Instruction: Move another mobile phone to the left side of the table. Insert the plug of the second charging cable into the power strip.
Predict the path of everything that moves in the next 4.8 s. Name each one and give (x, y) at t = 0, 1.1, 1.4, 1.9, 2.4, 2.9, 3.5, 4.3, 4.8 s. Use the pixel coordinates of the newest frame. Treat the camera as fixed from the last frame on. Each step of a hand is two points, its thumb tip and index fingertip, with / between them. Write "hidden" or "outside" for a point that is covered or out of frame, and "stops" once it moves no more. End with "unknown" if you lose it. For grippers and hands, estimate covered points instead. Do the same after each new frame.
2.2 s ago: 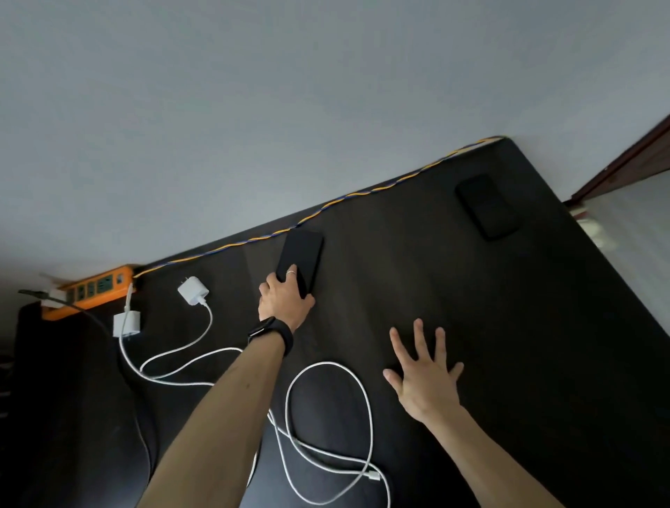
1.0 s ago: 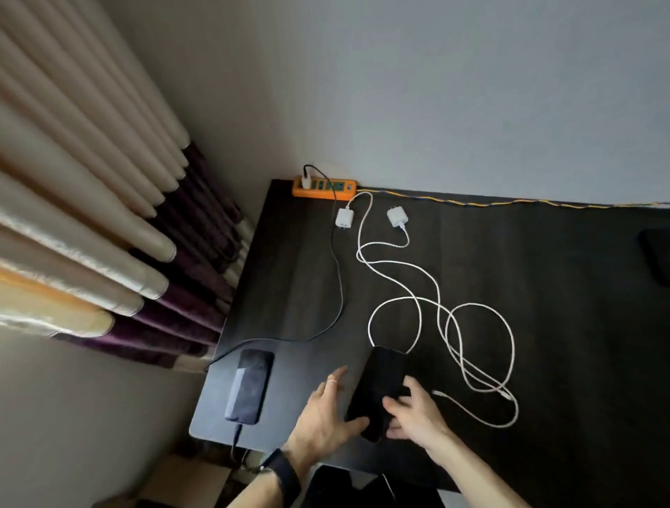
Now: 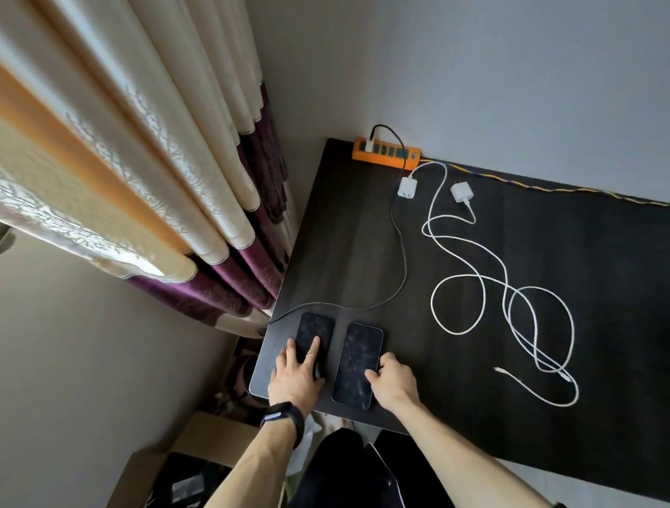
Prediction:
white charger with cable: (476, 272) (476, 272) (476, 272) (492, 257) (494, 229) (454, 262) (449, 310) (451, 288) (442, 268)
left hand: (324, 374)/(315, 332) (413, 283)/(403, 265) (457, 244)/(425, 230) (466, 165)/(466, 171) (492, 187)/(494, 194) (417, 268)/(412, 267) (434, 316)/(423, 330) (448, 295)/(432, 288) (437, 236)/(422, 222)
right hand: (368, 370)/(379, 370) (485, 305)/(490, 293) (513, 299)/(526, 287) (525, 321)/(521, 316) (520, 230)/(486, 247) (476, 233)/(462, 227) (453, 342)/(437, 343) (460, 329)/(452, 333) (445, 259)/(433, 253)

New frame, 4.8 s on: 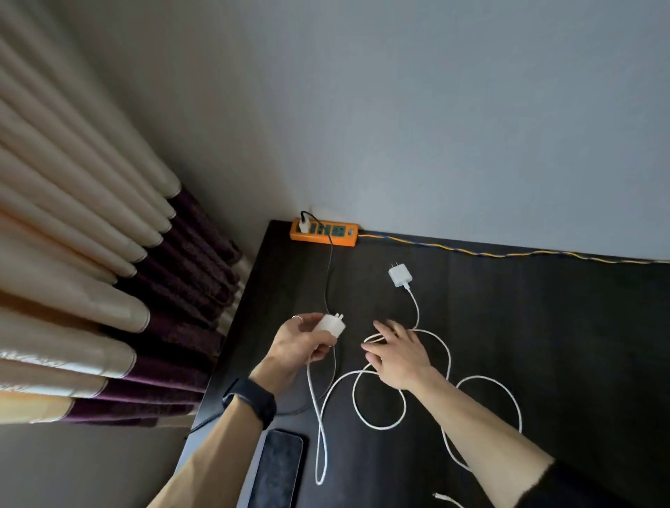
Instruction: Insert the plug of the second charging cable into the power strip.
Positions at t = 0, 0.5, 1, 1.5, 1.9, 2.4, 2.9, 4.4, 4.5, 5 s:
white charger with cable: (345, 375) (362, 367) (366, 361) (400, 331) (398, 310) (348, 298) (339, 303) (374, 366) stops
white charger with cable: (442, 344) (489, 344) (490, 351) stops
left hand: (333, 342)/(325, 322) (358, 304)/(353, 291) (385, 282)/(368, 261) (324, 246)/(306, 226) (318, 227)/(307, 213) (302, 226)/(302, 216) (302, 228)/(302, 218) (313, 412)/(303, 378) (313, 435)/(298, 396) outside/(271, 453)
right hand: (369, 351)/(363, 341) (483, 334)/(500, 319) (383, 278)/(380, 285) (371, 262)/(375, 257) (339, 245)/(351, 228) (321, 224)/(325, 211) (316, 223)/(317, 214) (395, 410)/(407, 393) (402, 428)/(414, 411) outside/(469, 505)

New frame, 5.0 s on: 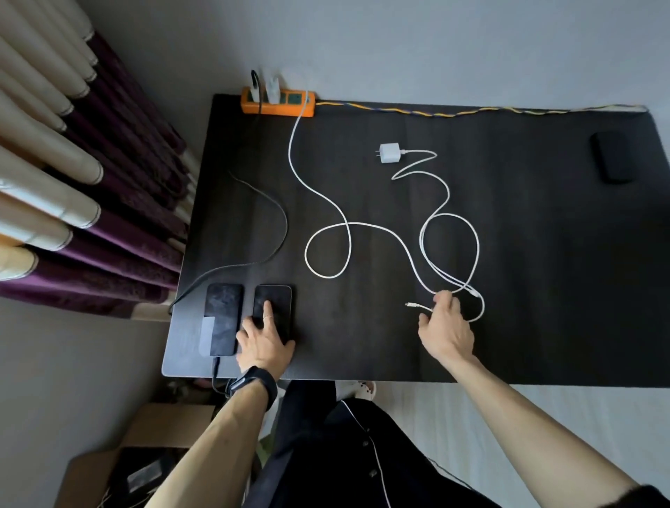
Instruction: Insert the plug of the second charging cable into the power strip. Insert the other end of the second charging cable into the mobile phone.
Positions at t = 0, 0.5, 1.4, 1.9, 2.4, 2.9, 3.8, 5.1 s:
black smartphone: (272, 312) (272, 312) (272, 312) (278, 319) (271, 312) (249, 286) (272, 241) (274, 229)
white charger with cable: (348, 224) (346, 230) (348, 234) (350, 234) (353, 246) (339, 246) (336, 240) (334, 248)
left hand: (295, 340)/(263, 301) (350, 306)/(346, 312) (317, 337)/(303, 323) (299, 346)/(266, 310) (284, 300)/(281, 303) (267, 265)/(262, 281) (264, 254)/(272, 235) (265, 246)/(258, 232)
right hand: (423, 316)/(436, 302) (369, 314)/(370, 314) (413, 309)/(419, 303) (426, 251)/(424, 247) (366, 226)/(355, 251) (288, 278)/(290, 285) (311, 248)/(345, 276) (316, 265)/(303, 289)

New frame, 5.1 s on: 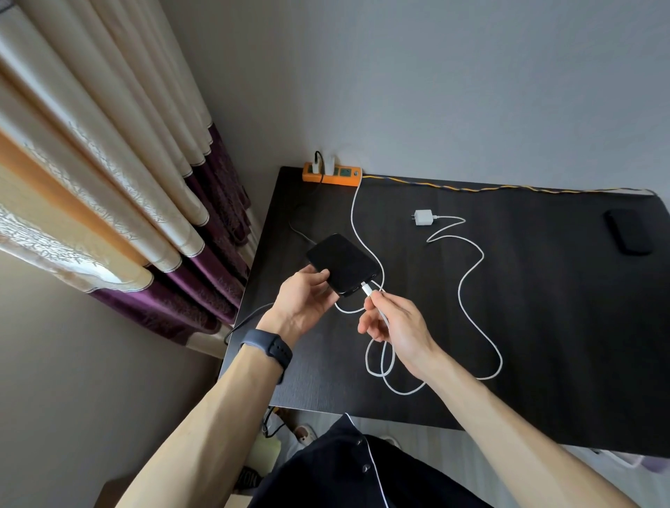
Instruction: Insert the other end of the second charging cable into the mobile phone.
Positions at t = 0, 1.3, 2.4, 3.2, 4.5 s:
black smartphone: (342, 264) (321, 345) (311, 355) stops
left hand: (330, 279)/(328, 266) (303, 354)/(301, 327) (253, 394)/(266, 353) (262, 381)/(268, 353) outside/(662, 252)
right hand: (373, 294)/(363, 311) (326, 361)/(329, 366) (318, 373)/(329, 376) (306, 366)/(309, 350) outside

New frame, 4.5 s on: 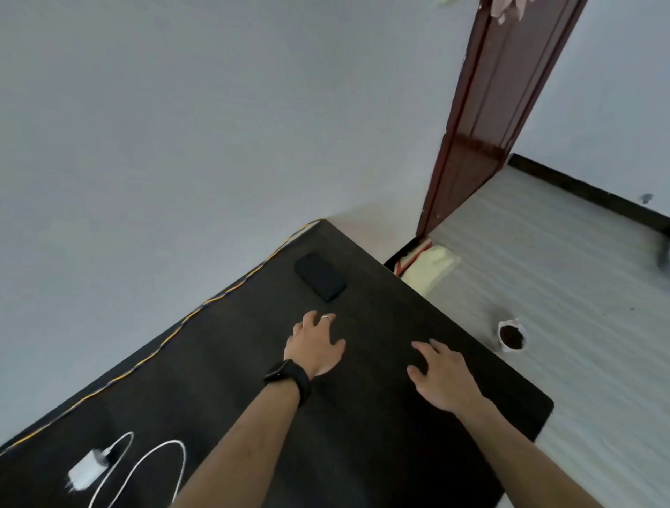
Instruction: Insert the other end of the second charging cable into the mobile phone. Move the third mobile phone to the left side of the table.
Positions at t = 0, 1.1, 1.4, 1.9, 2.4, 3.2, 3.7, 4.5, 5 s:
black smartphone: (320, 277) (365, 438) outside outside outside outside outside stops
white charger with cable: (180, 448) (180, 448) (180, 448) (180, 448) (180, 448) (180, 448) (180, 448) (208, 437) (141, 492)
left hand: (344, 338)/(331, 312) (385, 471)/(367, 420) outside outside outside outside outside outside outside
right hand: (407, 367)/(412, 338) (369, 389)/(377, 397) outside outside outside outside outside (85, 498)/(88, 456) outside

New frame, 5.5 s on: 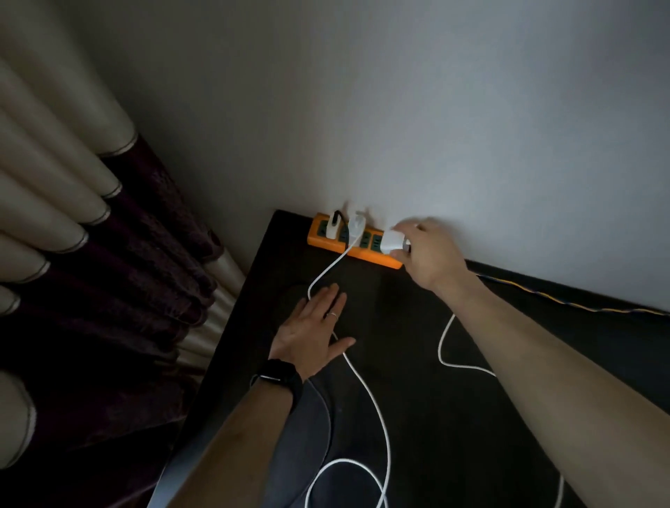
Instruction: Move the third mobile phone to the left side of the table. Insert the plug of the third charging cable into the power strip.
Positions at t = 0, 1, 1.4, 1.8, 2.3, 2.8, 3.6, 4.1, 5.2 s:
white charger with cable: (466, 367) (457, 365) (462, 366) (458, 362) (453, 376) (453, 376) (456, 379) (439, 382) (439, 395)
left hand: (352, 334)/(342, 290) (353, 334)/(341, 290) (353, 334)/(341, 290) (351, 333)/(340, 290) (410, 489)/(412, 448) outside outside outside outside
right hand: (394, 251)/(397, 225) (384, 238)/(393, 226) (378, 224)/(377, 221) (366, 251)/(376, 220) outside outside outside outside outside

